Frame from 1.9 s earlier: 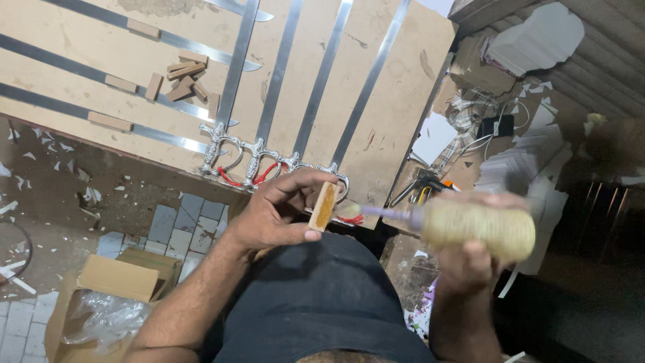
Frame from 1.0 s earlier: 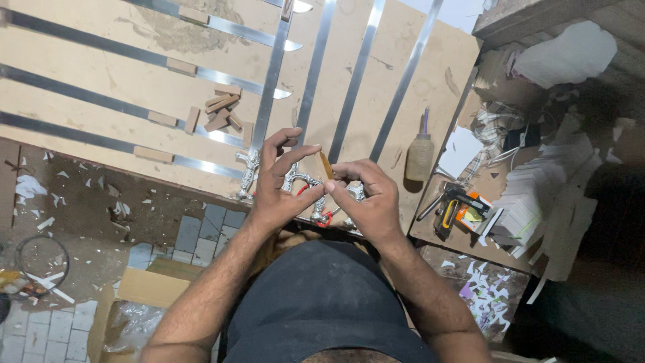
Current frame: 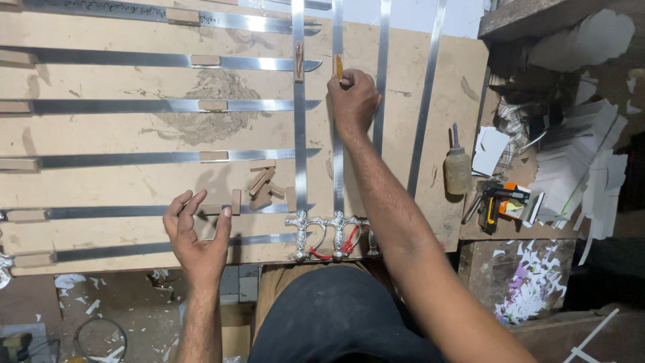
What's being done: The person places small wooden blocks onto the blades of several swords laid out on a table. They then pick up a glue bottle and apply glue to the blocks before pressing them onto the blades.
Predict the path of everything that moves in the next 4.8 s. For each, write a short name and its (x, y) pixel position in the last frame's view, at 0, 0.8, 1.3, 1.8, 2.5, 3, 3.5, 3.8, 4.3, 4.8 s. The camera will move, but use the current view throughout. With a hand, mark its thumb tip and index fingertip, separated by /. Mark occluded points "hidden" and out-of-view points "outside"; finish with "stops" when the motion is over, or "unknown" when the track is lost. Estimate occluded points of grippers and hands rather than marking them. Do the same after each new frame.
glue bottle with purple nozzle: (457, 169) (457, 169) (457, 169) (457, 169) (522, 184) outside (638, 330) outside outside (588, 226)
small wooden block: hidden hidden hidden hidden (398, 244) (469, 281) (471, 276) (469, 276) (471, 283) (451, 279)
left hand: (227, 214)/(204, 196) (220, 200)/(201, 180) (236, 198)/(222, 181) (235, 204)/(214, 189) (404, 267)/(382, 221) (460, 305)/(454, 248) (464, 299)/(458, 247) (463, 299)/(457, 246) (461, 306)/(458, 251) (444, 303)/(435, 250)
right hand: (334, 81)/(341, 80) (328, 77)/(345, 74) (396, 161)/(404, 154) (463, 184)/(475, 179) (525, 202)/(535, 176) outside (607, 337)/outside (613, 350)/outside (627, 360)/outside (579, 238)/(616, 217)

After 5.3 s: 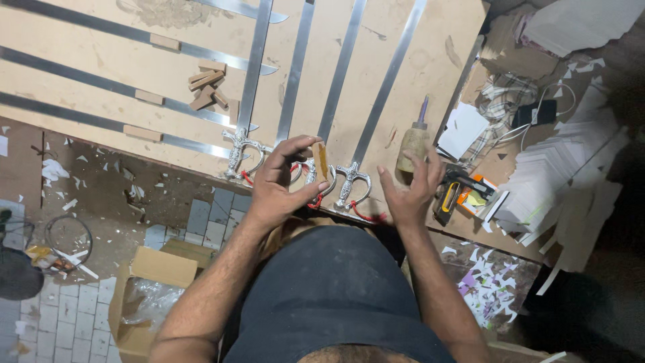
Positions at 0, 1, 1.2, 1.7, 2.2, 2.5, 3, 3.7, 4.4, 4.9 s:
glue bottle with purple nozzle: (413, 149) (413, 149) (413, 149) (413, 149) (413, 149) (413, 149) (413, 149) (416, 153) (514, 199) (494, 248)
small wooden block: (321, 161) (346, 28) (359, 13) stops
small wooden block: hidden hidden hidden hidden hidden hidden hidden (254, 126) (355, 188) (360, 203)
left hand: (326, 186)/(313, 141) (190, 84)/(181, 64) (184, 88)/(177, 68) (176, 81)/(169, 62) (184, 75)/(178, 60) (199, 92)/(191, 75) (198, 90)/(198, 77) (251, 140)/(246, 135) (349, 198)/(351, 160) (347, 205)/(365, 172)
right hand: (382, 171)/(405, 156) (340, 44)/(347, 50) (352, 28)/(358, 34) (354, 30)/(359, 35) (355, 35)/(370, 33) (329, 91)/(341, 82) (402, 155)/(409, 152) (395, 166)/(433, 151) (545, 231)/(538, 181) (484, 262)/(532, 221)

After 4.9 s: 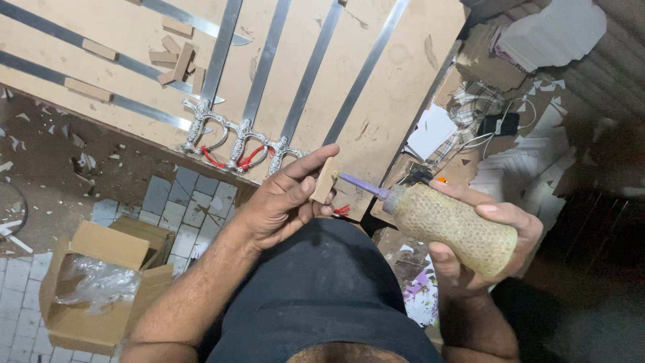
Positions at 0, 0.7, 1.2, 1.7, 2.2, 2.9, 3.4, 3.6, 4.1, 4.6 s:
glue bottle with purple nozzle: (451, 228) (438, 237) (444, 235) (449, 233) (454, 169) (396, 148) stops
small wooden block: (324, 180) (325, 181) (328, 182) (326, 184) (309, 158) (316, 142) (343, 94) (388, 50) (395, 40) (402, 32)
left hand: (310, 180)/(334, 150) (307, 180)/(332, 151) (308, 183)/(335, 154) (308, 184)/(334, 154) (298, 165)/(306, 132) (314, 151)/(310, 126) (299, 147)/(278, 103) (262, 155)/(245, 117) (191, 167)/(182, 141) (178, 162)/(173, 138)
right hand: (440, 243)/(489, 207) (422, 249)/(475, 213) (428, 251)/(481, 215) (430, 253)/(483, 215) (438, 197)/(482, 167) (322, 163)/(335, 132) (342, 109)/(361, 90) (380, 56)/(407, 47) (385, 47)/(412, 44) (391, 41)/(420, 36)

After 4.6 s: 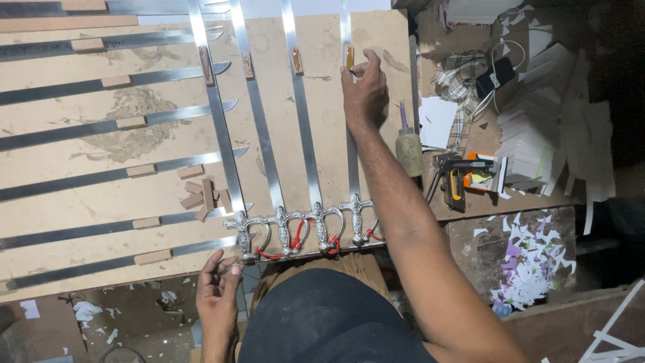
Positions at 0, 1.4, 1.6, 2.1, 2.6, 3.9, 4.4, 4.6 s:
glue bottle with purple nozzle: (409, 153) (409, 153) (409, 153) (409, 153) (409, 153) (500, 157) (551, 336) (546, 342)
longer wooden block: hidden hidden hidden hidden hidden (290, 264) (369, 319) (382, 326)
left hand: (235, 271)/(220, 253) (220, 276)/(208, 262) (218, 272)/(207, 257) (187, 233)/(169, 217) (198, 202)/(181, 193) (304, 297)/(277, 238) (379, 361)/(358, 279) outside/(369, 290)
right hand: (345, 72)/(367, 55) (292, 75)/(304, 73) (291, 75)/(303, 72) (276, 76)/(291, 72) (318, 162)/(328, 149) (536, 179)/(501, 151) outside/(566, 292) outside/(566, 308)

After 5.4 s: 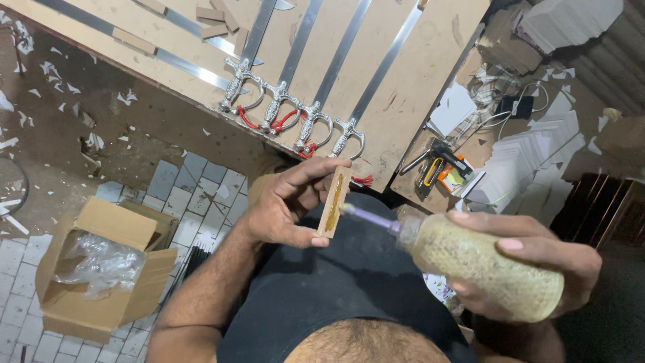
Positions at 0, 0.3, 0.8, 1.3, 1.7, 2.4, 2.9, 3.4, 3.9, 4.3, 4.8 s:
glue bottle with purple nozzle: (482, 265) (474, 278) (470, 264) (486, 229) (466, 222) (495, 153) (413, 118) stops
longer wooden block: (334, 202) (334, 199) (332, 198) (328, 199) (322, 194) (309, 178) (269, 126) (304, 108) (341, 94) (337, 91) (334, 91)
left hand: (319, 244)/(339, 162) (321, 241)/(341, 160) (317, 239)/(336, 161) (315, 242)/(337, 160) (309, 234)/(329, 154) (296, 219)/(308, 141) (278, 160)/(255, 91) (297, 140)/(307, 82) (199, 74)/(192, 47) (186, 79)/(181, 59) (193, 69)/(188, 48)
right hand: (459, 280)/(519, 231) (446, 282)/(507, 236) (450, 272)/(504, 223) (467, 241)/(519, 194) (450, 243)/(505, 190) (488, 169)/(528, 147) (390, 129)/(413, 124) (299, 129)/(314, 108) (331, 103)/(352, 97) (328, 103)/(351, 94) (325, 102)/(353, 88)

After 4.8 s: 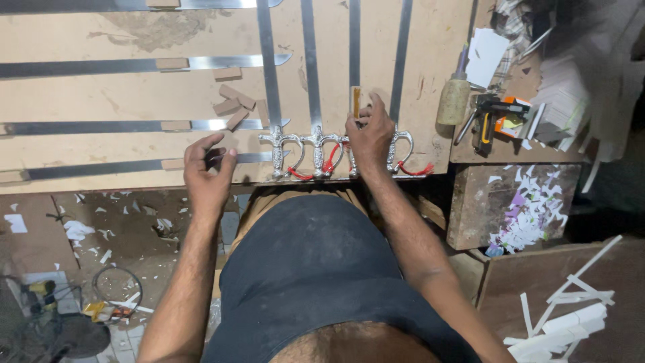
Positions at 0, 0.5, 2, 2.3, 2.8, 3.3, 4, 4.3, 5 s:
glue bottle with purple nozzle: (453, 101) (453, 101) (563, 100) outside outside outside outside outside outside
longer wooden block: hidden hidden (423, 226) (439, 199) (446, 202) stops
left hand: (231, 152)/(220, 136) (237, 113)/(254, 91) (424, 254)/(419, 199) (443, 233)/(419, 166) (443, 236)/(419, 161) (438, 236)/(417, 162) (444, 237)/(424, 161) (441, 239)/(421, 162) (439, 238)/(419, 165)
right hand: (352, 117)/(373, 91) (367, 138)/(392, 114) (573, 121)/(549, 100) outside/(639, 116) (614, 232)/(644, 179) (602, 241)/(640, 190) (609, 240)/outside (619, 239)/outside (611, 250)/(644, 194)

